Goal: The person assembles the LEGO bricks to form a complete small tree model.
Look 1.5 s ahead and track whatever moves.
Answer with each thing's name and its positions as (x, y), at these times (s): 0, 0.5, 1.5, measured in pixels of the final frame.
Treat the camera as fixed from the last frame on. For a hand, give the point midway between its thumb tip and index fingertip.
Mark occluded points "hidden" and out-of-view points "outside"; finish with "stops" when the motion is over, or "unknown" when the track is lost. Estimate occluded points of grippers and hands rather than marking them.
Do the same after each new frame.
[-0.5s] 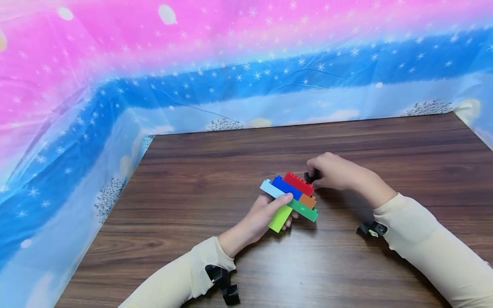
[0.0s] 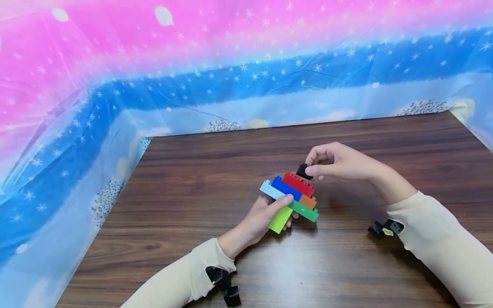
right hand: (300, 172) (297, 179) (294, 180)

